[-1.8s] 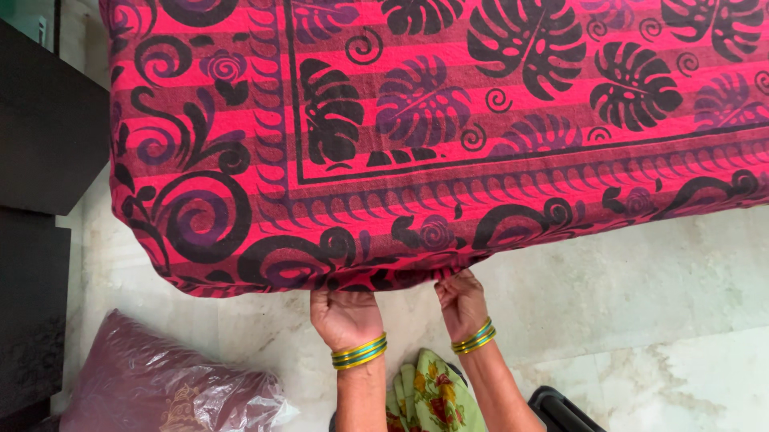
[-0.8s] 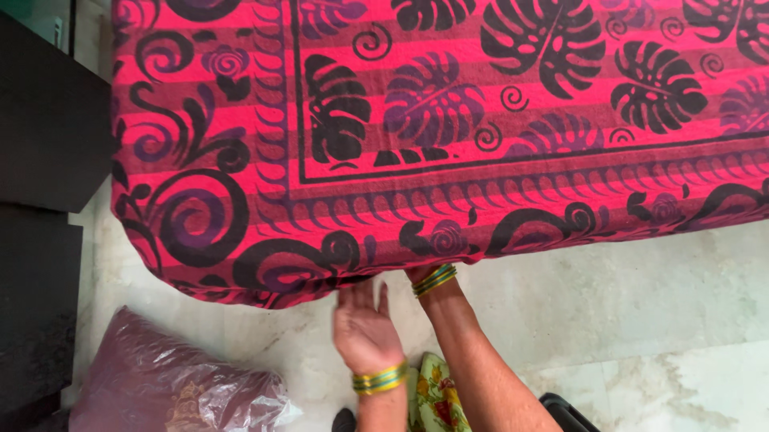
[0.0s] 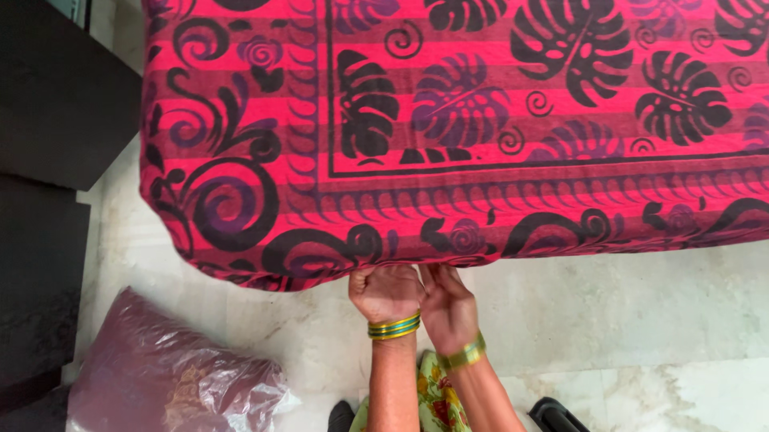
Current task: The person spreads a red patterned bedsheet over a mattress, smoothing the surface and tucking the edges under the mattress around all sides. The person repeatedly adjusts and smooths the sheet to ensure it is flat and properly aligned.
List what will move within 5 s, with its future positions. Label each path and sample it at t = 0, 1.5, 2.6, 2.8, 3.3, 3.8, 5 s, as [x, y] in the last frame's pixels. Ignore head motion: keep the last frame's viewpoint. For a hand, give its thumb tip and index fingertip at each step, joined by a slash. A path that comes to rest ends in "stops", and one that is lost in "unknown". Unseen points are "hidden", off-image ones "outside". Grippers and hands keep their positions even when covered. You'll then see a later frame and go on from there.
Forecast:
red patterned bedsheet: [439, 134] [363, 135] [419, 75] [445, 53] outside outside outside
left hand: [366, 266]/[369, 239] [233, 279]/[248, 257] [308, 144]/[274, 86] [311, 127]/[282, 69] [302, 111]/[266, 52] [280, 125]/[236, 61] [264, 131]/[221, 77]
right hand: [448, 269]/[438, 250] [332, 274]/[323, 261] [334, 161]/[324, 100] [332, 138]/[313, 83] [321, 129]/[302, 56] [296, 133]/[272, 57] [282, 142]/[260, 78]

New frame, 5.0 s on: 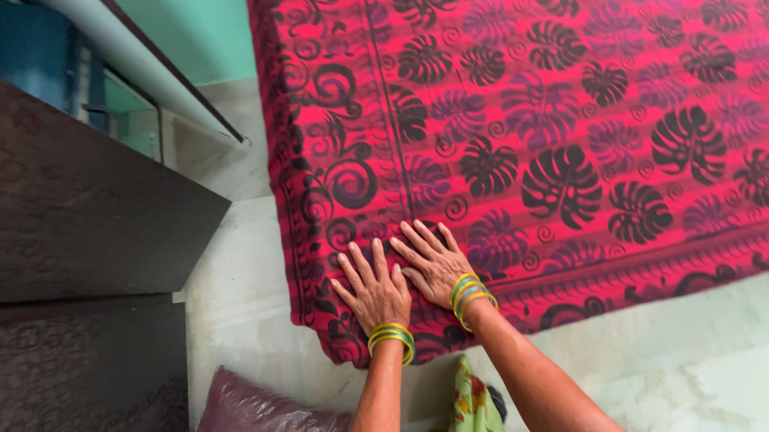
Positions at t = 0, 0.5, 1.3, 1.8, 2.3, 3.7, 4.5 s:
red patterned bedsheet: [505, 156] [499, 169] [500, 174] [453, 181] [380, 128] [385, 138] [438, 167]
left hand: [397, 267]/[374, 240] [395, 269]/[375, 242] [386, 267]/[365, 239] [365, 183]/[348, 154] [357, 190]/[337, 162] [360, 173]/[333, 146] [375, 177]/[349, 144]
right hand: [407, 272]/[396, 239] [406, 276]/[395, 241] [378, 212]/[373, 179] [367, 180]/[355, 146] [360, 192]/[346, 159] [343, 190]/[329, 159] [351, 161]/[341, 140]

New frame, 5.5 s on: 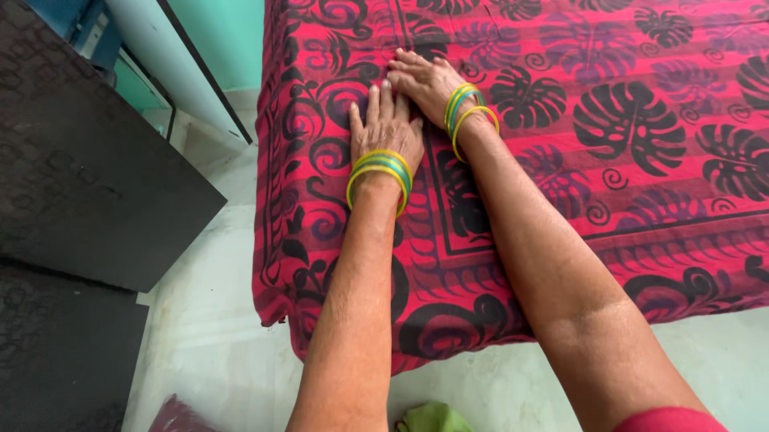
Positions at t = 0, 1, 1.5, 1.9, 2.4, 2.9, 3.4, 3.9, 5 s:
red patterned bedsheet: [511, 162] [509, 150] [471, 251] [447, 319] [443, 280] [428, 266] [424, 268] [435, 257] [446, 237]
left hand: [418, 121]/[399, 86] [430, 221]/[413, 178] [432, 255]/[422, 217] [433, 319]/[434, 293] [377, 346]/[383, 326] [365, 345]/[365, 318] [366, 343]/[367, 323] [369, 345]/[368, 346] [368, 334]/[371, 329]
right hand: [403, 92]/[390, 75] [405, 136]/[403, 98] [440, 250]/[431, 212] [458, 386]/[447, 372] [460, 340]/[448, 322] [465, 335]/[451, 315] [464, 331]/[454, 319] [424, 354]/[402, 332] [426, 327]/[418, 311]

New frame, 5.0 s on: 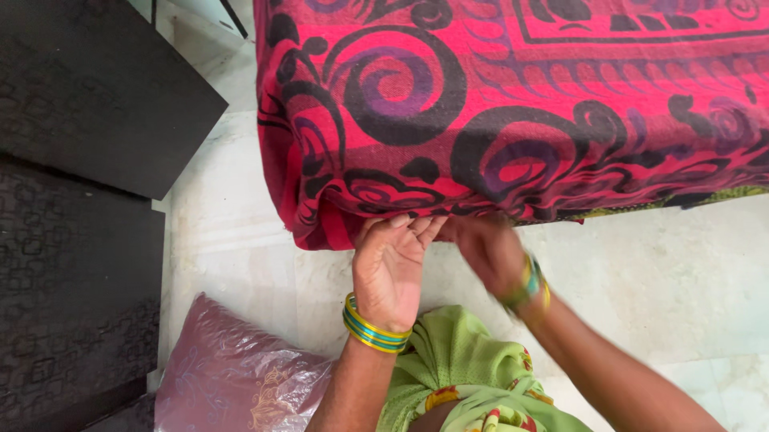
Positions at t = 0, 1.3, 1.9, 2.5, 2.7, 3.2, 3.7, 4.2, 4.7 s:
red patterned bedsheet: [499, 106] [519, 89] [521, 69] [513, 69] [504, 78] [495, 77] [545, 32] outside outside
left hand: [393, 223]/[398, 217] [386, 219]/[396, 209] [391, 220]/[392, 211] [331, 230]/[304, 225] [310, 227]/[305, 226] [358, 153]/[351, 126] [322, 198]/[341, 167] [340, 164]/[358, 125] [357, 176]/[370, 134]
right hand: [453, 231]/[442, 215] [453, 128]/[425, 120] [446, 139]/[417, 128] [446, 135]/[415, 123] [447, 130]/[415, 118] [443, 115]/[409, 103] [444, 116]/[409, 105] [462, 211]/[418, 208] [688, 178]/[631, 156]

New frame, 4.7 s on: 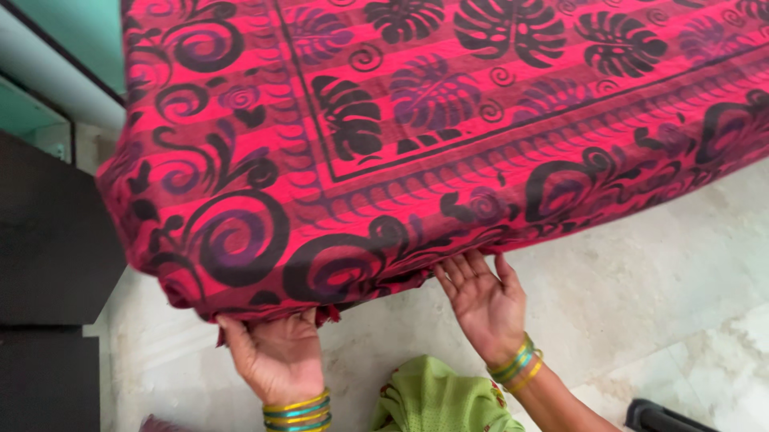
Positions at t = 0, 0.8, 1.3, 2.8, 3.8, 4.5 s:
red patterned bedsheet: [408, 138] [444, 127] [501, 106] [474, 129] [425, 118] [393, 119]
left hand: [216, 324]/[236, 274] [402, 338]/[404, 302] [505, 320]/[485, 286] [485, 284]/[487, 271] [345, 261]/[320, 222] [257, 228]/[225, 197]
right hand: [501, 254]/[462, 241] [536, 245]/[484, 226] [664, 269]/[634, 251] [614, 260]/[589, 232] [373, 284]/[325, 217] [241, 204]/[196, 183]

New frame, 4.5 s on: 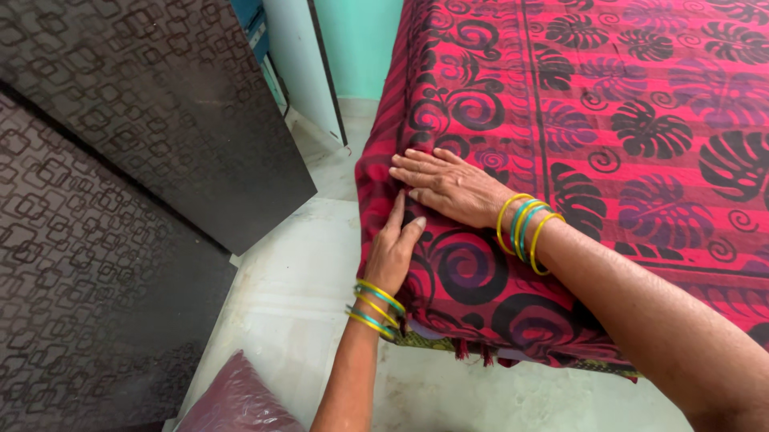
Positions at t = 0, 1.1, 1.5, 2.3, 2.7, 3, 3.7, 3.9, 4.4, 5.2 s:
red patterned bedsheet: [571, 180] [535, 170] [540, 160] [604, 170] [606, 183] [586, 192] [528, 177] [526, 154] [550, 124] [638, 121]
left hand: [421, 221]/[404, 189] [370, 249]/[375, 238] [374, 238]/[372, 226] [457, 145]/[442, 101] [443, 146]/[430, 103] [438, 149]/[424, 107] [447, 145]/[431, 105] [443, 143]/[428, 105] [444, 137]/[441, 93] [514, 71]/[519, 39]
right hand: [416, 198]/[393, 171] [419, 194]/[417, 198] [437, 192]/[425, 192] [492, 144]/[498, 104] [457, 159]/[457, 117] [453, 161]/[449, 120] [454, 157]/[443, 115] [460, 155]/[444, 118] [462, 142]/[454, 101] [482, 118]/[516, 76]

